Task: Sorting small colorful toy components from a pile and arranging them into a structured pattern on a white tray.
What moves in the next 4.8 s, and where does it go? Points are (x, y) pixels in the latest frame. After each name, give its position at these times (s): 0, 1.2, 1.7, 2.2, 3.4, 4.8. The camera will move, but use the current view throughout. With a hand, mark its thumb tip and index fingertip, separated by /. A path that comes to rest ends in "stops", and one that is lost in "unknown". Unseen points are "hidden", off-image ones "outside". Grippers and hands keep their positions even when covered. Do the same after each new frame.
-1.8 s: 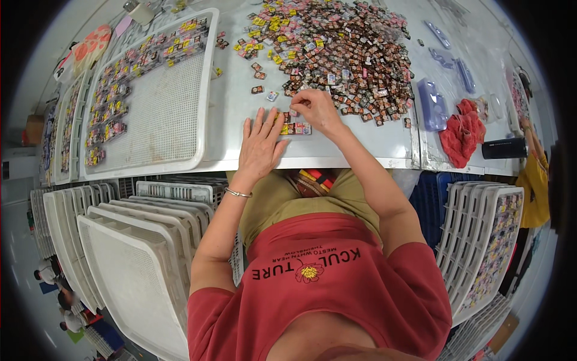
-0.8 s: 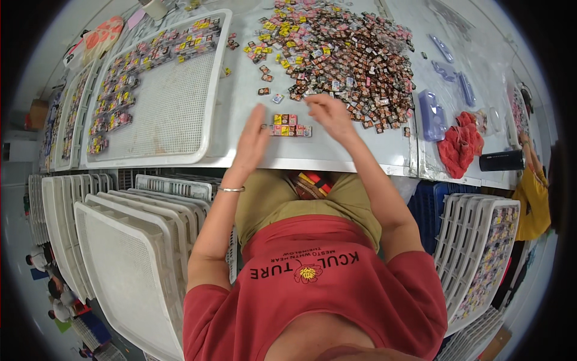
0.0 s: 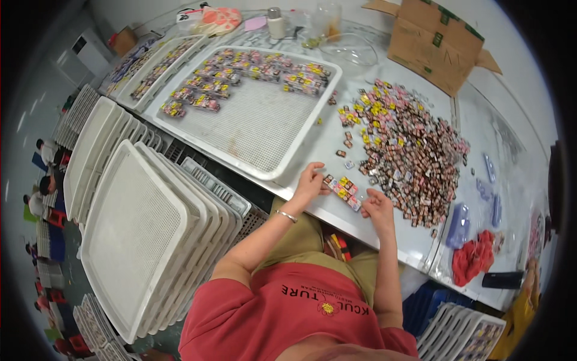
clear blister pack filled with colorful pieces: (343, 191) (209, 105) (213, 102) stops
clear plastic blister tray: hidden hidden hidden hidden (457, 225) (348, 198)
left hand: (324, 175)/(324, 167) (197, 106)/(198, 106) (222, 74)/(214, 66) (335, 98)/(338, 94) (335, 176)/(340, 173) (335, 158)/(336, 153)
right hand: (363, 202)/(366, 191) (356, 192)/(355, 188) (366, 187)/(366, 181) (458, 227)/(461, 230) (457, 226)/(459, 233) (346, 162)/(350, 161)

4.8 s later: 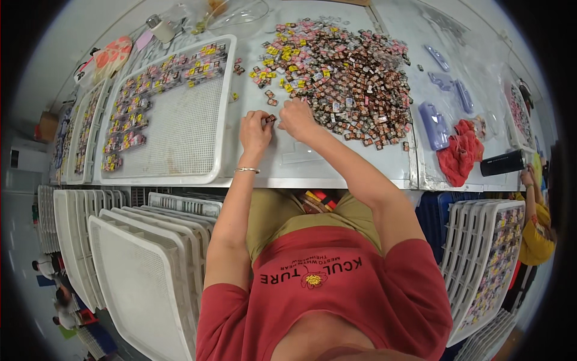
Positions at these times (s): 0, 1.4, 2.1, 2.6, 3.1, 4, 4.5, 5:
small brown toy piece: (270, 118) (285, 158) (283, 160) hidden hidden hidden (286, 145) (286, 145)
left hand: (268, 122)/(266, 117) (290, 173)/(285, 155) (286, 167)/(284, 161) (290, 173)/(289, 164) (287, 174)/(289, 158) (291, 170)/(291, 155) (262, 79)/(258, 76) (268, 107)/(262, 102)
right hand: (280, 121)/(283, 117) (301, 162)/(298, 157) (300, 162)/(295, 153) (295, 166)/(289, 160) (309, 118)/(303, 114) (282, 81)/(278, 80) (286, 80)/(282, 76) (297, 151)/(298, 148)

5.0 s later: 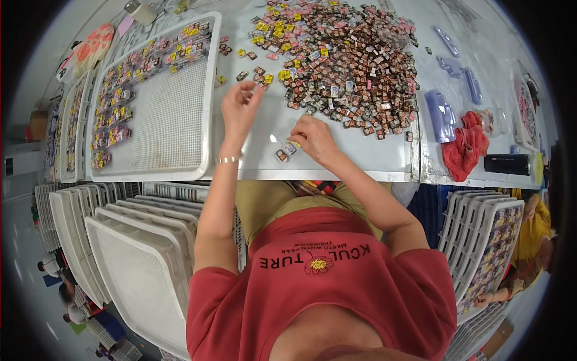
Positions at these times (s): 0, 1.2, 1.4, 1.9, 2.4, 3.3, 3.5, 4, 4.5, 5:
clear plastic blister tray: (290, 146) (292, 138) (297, 139) (297, 139) (302, 136) (294, 139) (294, 139) (292, 139) (293, 139) (298, 140)
small pink toy piece: (255, 89) (293, 134) (300, 143) stops
small white toy piece: hidden hidden hidden hidden (331, 132) (305, 140) stops
small brown toy piece: hidden hidden hidden hidden hidden hidden hidden (314, 131) (313, 129) (308, 142)
left hand: (260, 91)/(253, 85) (287, 158)/(288, 136) (283, 155)/(280, 131) (286, 154)/(284, 131) (302, 144)/(295, 137) (231, 132)/(237, 120) (240, 146)/(244, 134) (269, 149)/(271, 139) (270, 156)/(274, 146) (297, 167)/(294, 136)
right hand: (293, 138)/(293, 134) (300, 139)/(302, 140) (327, 93)/(329, 88) (345, 92)/(339, 87) (331, 123)/(332, 120) (293, 103)/(293, 101) (291, 105)/(288, 104) (315, 135)/(313, 125) (312, 133)/(311, 125) (308, 140)/(314, 141)

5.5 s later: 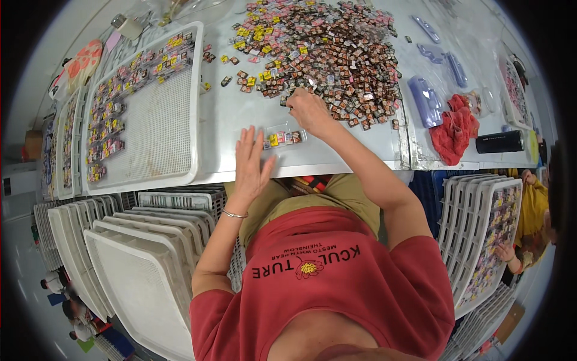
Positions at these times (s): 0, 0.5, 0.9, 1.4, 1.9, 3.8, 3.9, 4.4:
small black toy piece: hidden (301, 110) (299, 133) stops
small gray toy piece: hidden hidden hidden hidden hidden (311, 101) (307, 102) (268, 127)
left hand: (271, 157)/(262, 132) (294, 159)/(294, 135) (294, 159)/(291, 134) (292, 159)/(294, 135) (292, 159)/(290, 136) (252, 84)/(253, 76) (251, 82)/(252, 74) (248, 123)/(243, 113)
right hand: (292, 111)/(291, 105) (303, 112)/(300, 107) (301, 141)/(296, 130) (303, 135)/(299, 124) (297, 131)/(295, 126) (314, 100)/(308, 94) (312, 101)/(306, 95) (270, 127)/(268, 124)

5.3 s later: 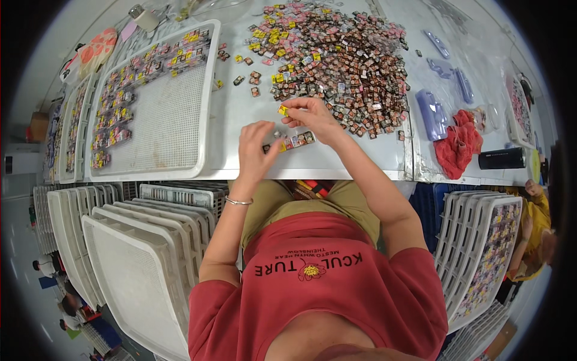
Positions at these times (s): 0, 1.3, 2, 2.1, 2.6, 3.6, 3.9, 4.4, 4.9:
small yellow toy piece: (283, 111) (287, 126) (288, 131) stops
small brown toy piece: hidden hidden hidden hidden (291, 106) (296, 129) (300, 129) (302, 124) (302, 119)
left hand: (278, 139)/(272, 123) (281, 132)/(278, 128) (280, 136)/(279, 133) (280, 137)/(279, 133) (278, 140)/(276, 124) (281, 141)/(277, 131) (281, 132)/(281, 128) (287, 130)/(286, 126) (292, 130)/(287, 122)
right hand: (287, 110)/(281, 107) (289, 130)/(286, 125) (291, 124)/(289, 122) (290, 105)/(287, 102) (298, 112)/(297, 109) (297, 135)/(294, 127) (301, 133)/(298, 124) (302, 131)/(299, 122) (303, 126)/(302, 119)

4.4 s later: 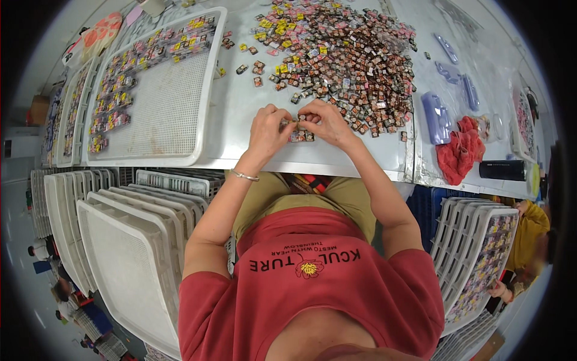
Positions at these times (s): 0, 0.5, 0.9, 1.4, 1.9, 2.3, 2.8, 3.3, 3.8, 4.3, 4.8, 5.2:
clear plastic blister tray: (296, 134) (298, 134) (298, 134) (293, 135) (285, 136) (286, 135) (285, 135) (280, 134) stops
small brown toy piece: (303, 117) (303, 113) (305, 112) (292, 124) (292, 123) (291, 123) (291, 123) (291, 123) (291, 123) (291, 123) hidden hidden
left hand: (287, 123)/(287, 118) (292, 123)/(288, 114) (290, 124)/(289, 111) (285, 125)/(286, 118) (263, 132)/(268, 123) (272, 135)/(276, 126) (259, 138)/(252, 130) (261, 135)/(254, 128) (263, 133)/(259, 132) (268, 134)/(261, 134) (262, 140)/(260, 133) (259, 142)/(258, 135)
right hand: (302, 124)/(300, 115) (304, 120)/(303, 112) (304, 118)/(303, 110) (296, 128)/(293, 122) (295, 128)/(291, 123) (301, 131)/(293, 124) (315, 126)/(314, 118) (283, 149)/(277, 143) (283, 147)/(278, 140) (282, 147)/(275, 138) (279, 144)/(276, 136) (274, 144)/(270, 134)

